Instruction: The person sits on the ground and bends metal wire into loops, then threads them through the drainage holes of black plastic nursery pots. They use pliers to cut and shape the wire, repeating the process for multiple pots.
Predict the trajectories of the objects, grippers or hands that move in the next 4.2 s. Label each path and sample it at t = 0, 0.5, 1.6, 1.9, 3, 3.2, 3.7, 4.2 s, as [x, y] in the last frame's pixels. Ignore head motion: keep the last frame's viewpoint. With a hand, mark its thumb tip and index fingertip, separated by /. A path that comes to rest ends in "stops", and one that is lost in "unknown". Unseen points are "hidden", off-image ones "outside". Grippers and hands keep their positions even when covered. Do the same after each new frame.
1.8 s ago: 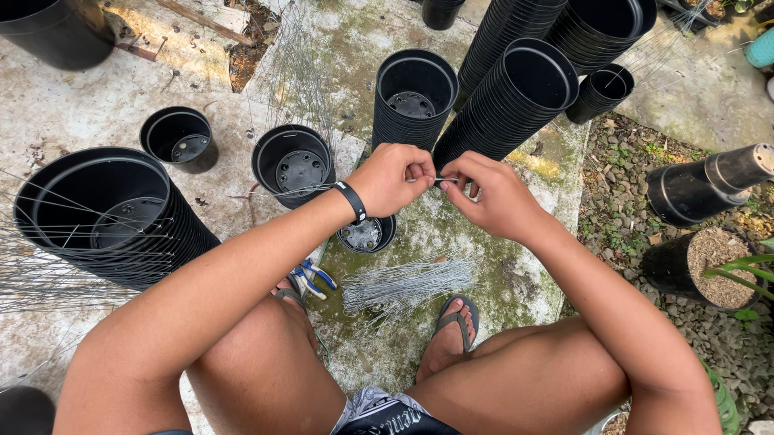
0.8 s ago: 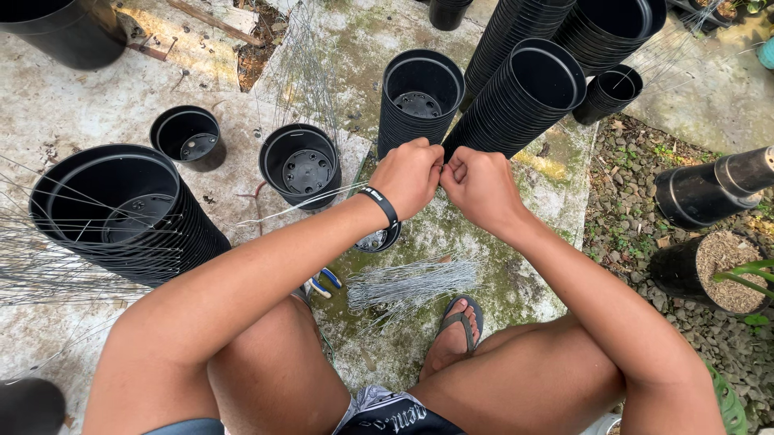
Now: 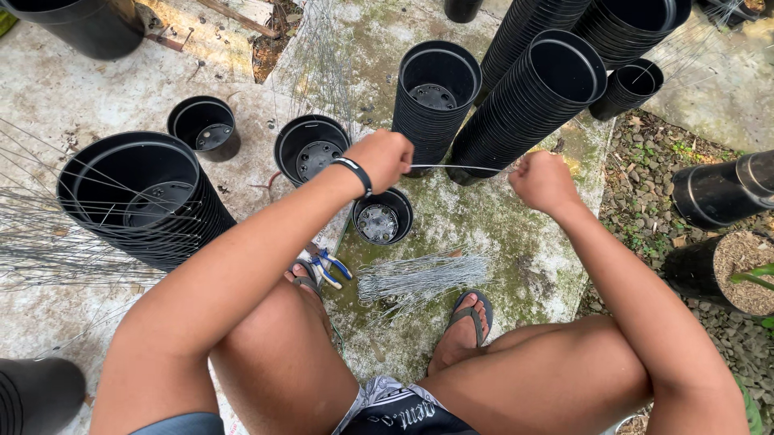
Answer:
wire pot hanger with loop: [417, 166] [441, 183] [468, 153] [463, 156] [470, 171] [470, 170] [460, 181] [460, 185]
left hand: [406, 166]/[408, 168] [426, 188]/[425, 187] [459, 166]/[456, 160] [457, 170]/[453, 167] [464, 174]/[458, 175] [463, 177]/[457, 177] [455, 193]/[450, 175] [443, 192]/[453, 193]
right hand: [509, 177]/[519, 180] [455, 206]/[452, 189] [472, 177]/[466, 172] [466, 178]/[462, 174] [462, 186]/[464, 185] [459, 187]/[461, 185] [469, 172]/[470, 172] [478, 171]/[475, 171]

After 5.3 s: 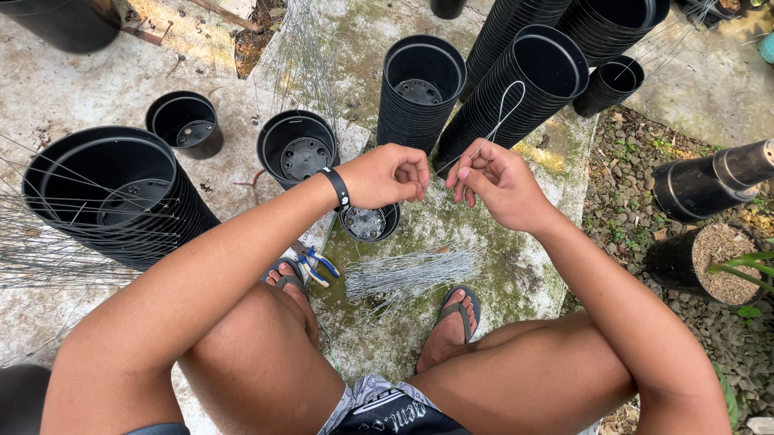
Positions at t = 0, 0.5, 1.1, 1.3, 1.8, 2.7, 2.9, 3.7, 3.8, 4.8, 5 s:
wire pot hanger with loop: [443, 170] [445, 160] [450, 166] [445, 169] [416, 140] [376, 120] [377, 118] [381, 122] [381, 122] [403, 137] [434, 156]
left hand: [420, 191]/[423, 188] [397, 180]/[403, 176] [422, 178]/[417, 181] [433, 178]/[432, 174] [400, 115]/[397, 117] [335, 83]/[334, 89] [335, 83]/[335, 88] [341, 81]/[340, 87] [343, 83]/[342, 91] [380, 111]/[382, 103] [420, 142]/[427, 116]
right hand: [462, 170]/[461, 172] [460, 181]/[460, 182] [450, 199]/[451, 203] [442, 200]/[438, 199] [450, 192]/[446, 196] [519, 187]/[507, 183] [521, 194]/[508, 193] [495, 224]/[485, 222] [487, 234]/[486, 238] [471, 202]/[479, 176] [461, 177]/[459, 157]

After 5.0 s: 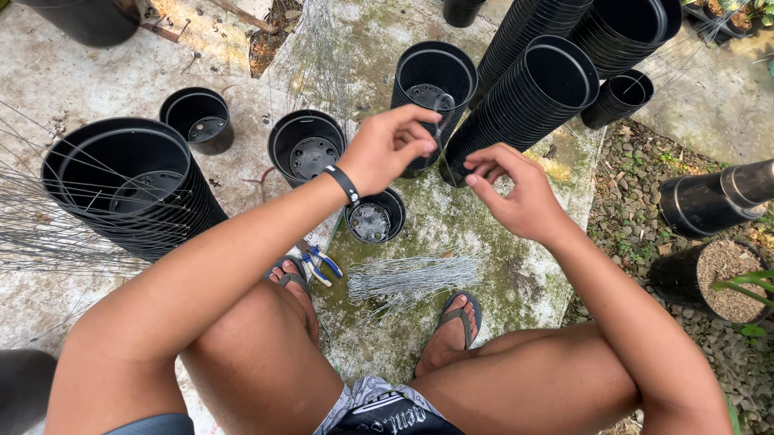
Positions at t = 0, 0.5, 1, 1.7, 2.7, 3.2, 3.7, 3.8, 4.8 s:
wire pot hanger with loop: [444, 160] [478, 149] [526, 158] [525, 162] [530, 154] [534, 155] [532, 142] [531, 147] [504, 175]
left hand: [430, 145]/[438, 120] [421, 163]/[431, 144] [383, 181]/[399, 180] [392, 200]/[399, 200] [390, 178]/[399, 172] [380, 163]/[376, 159] [361, 236]/[362, 217] [345, 253]/[355, 237] [394, 211]/[396, 210]
right hand: [469, 181]/[468, 162] [504, 140]/[504, 146] [578, 129]/[574, 138] [575, 134]/[571, 142] [590, 126]/[587, 135] [600, 127]/[596, 138] [597, 130]/[594, 143] [584, 134]/[582, 147] [524, 165]/[526, 173]

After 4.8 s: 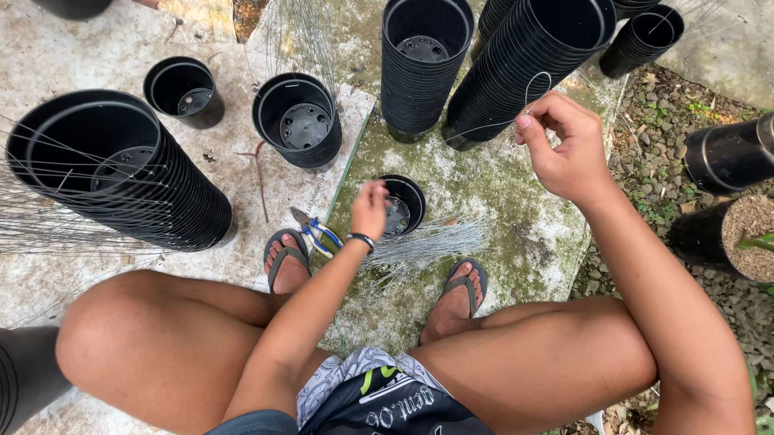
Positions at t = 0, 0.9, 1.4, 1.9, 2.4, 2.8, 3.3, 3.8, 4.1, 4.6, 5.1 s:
wire pot hanger with loop: [502, 130] [485, 84] [476, 74] [461, 91] [415, 125] [405, 131] [399, 89] [337, 100] [342, 100] [396, 86] [407, 90]
small black plastic pot: [397, 205] [397, 205] [397, 205] [397, 205] [397, 205] [390, 207] [412, 183] [419, 163] stops
left hand: [389, 177]/[393, 175] [395, 156]/[401, 152] [389, 155]/[394, 151] [379, 159]/[383, 156] [376, 198]/[378, 194] [362, 184]/[364, 181] [373, 160]/[375, 157] [370, 142]/[370, 137] stops
right hand: [523, 117]/[526, 127] [535, 171]/[524, 168] [542, 197]/[533, 197] [517, 208]/[516, 210] [424, 174]/[424, 176] [420, 169]/[418, 169] [449, 150]/[448, 149] [458, 134]/[456, 137] [456, 132]/[452, 136] [461, 129]/[457, 132] [450, 132]/[445, 125]

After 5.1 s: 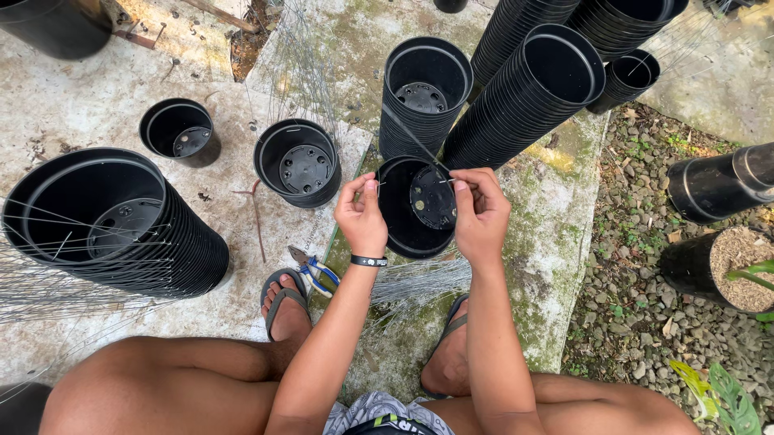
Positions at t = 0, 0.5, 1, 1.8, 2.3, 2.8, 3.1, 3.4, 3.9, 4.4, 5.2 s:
wire pot hanger with loop: [411, 139] [421, 89] [417, 97] [426, 137] [414, 149] [404, 146] [405, 147] [403, 148] [399, 153] [394, 137] [367, 137]
small black plastic pot: [420, 205] [414, 203] [412, 206] [408, 231] [407, 213] [404, 218] [397, 214] [398, 218] [398, 223] [405, 217] [396, 221]
left hand: [370, 182]/[371, 177] [373, 183]/[375, 179] [376, 187]/[377, 183] [386, 210]/[388, 206] [383, 214]/[385, 212] [375, 214]/[377, 211] [379, 214]/[380, 211] [372, 219]/[374, 216] [365, 211]/[366, 212] [377, 209]/[382, 205] [381, 208]/[382, 206]
right hand: [455, 182]/[451, 175] [444, 186]/[451, 175] [442, 182]/[448, 188] [430, 208]/[433, 203] [409, 217]/[420, 201] [381, 244]/[388, 221] [395, 235]/[399, 217] [396, 234]/[398, 223] [390, 242]/[394, 238] [389, 241]/[391, 236] [377, 242]/[387, 229]

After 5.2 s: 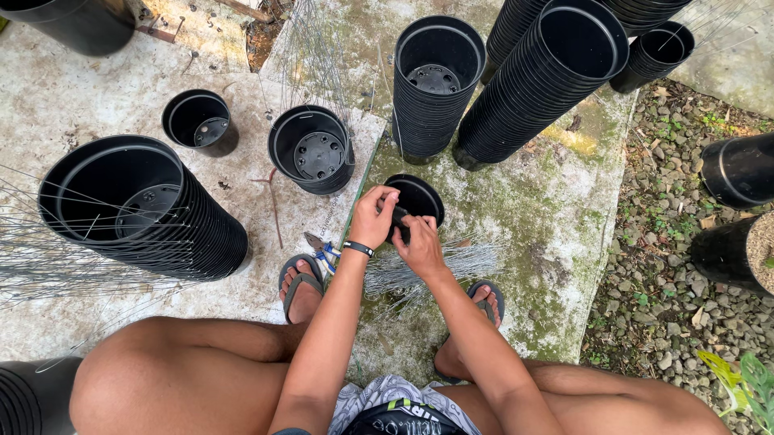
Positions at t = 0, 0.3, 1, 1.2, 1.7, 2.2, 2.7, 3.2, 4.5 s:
wire pot hanger with loop: [381, 121] [357, 126] [368, 128] [369, 130] [397, 124] [401, 130] [367, 148] [393, 142] [399, 144]
left hand: [395, 192]/[396, 190] [381, 194]/[371, 187] [380, 189]/[381, 181] [390, 193]/[390, 182] [398, 198]/[392, 189] [399, 202]/[394, 193] [377, 187]/[395, 197] [397, 208]/[399, 196] [393, 214]/[394, 198]

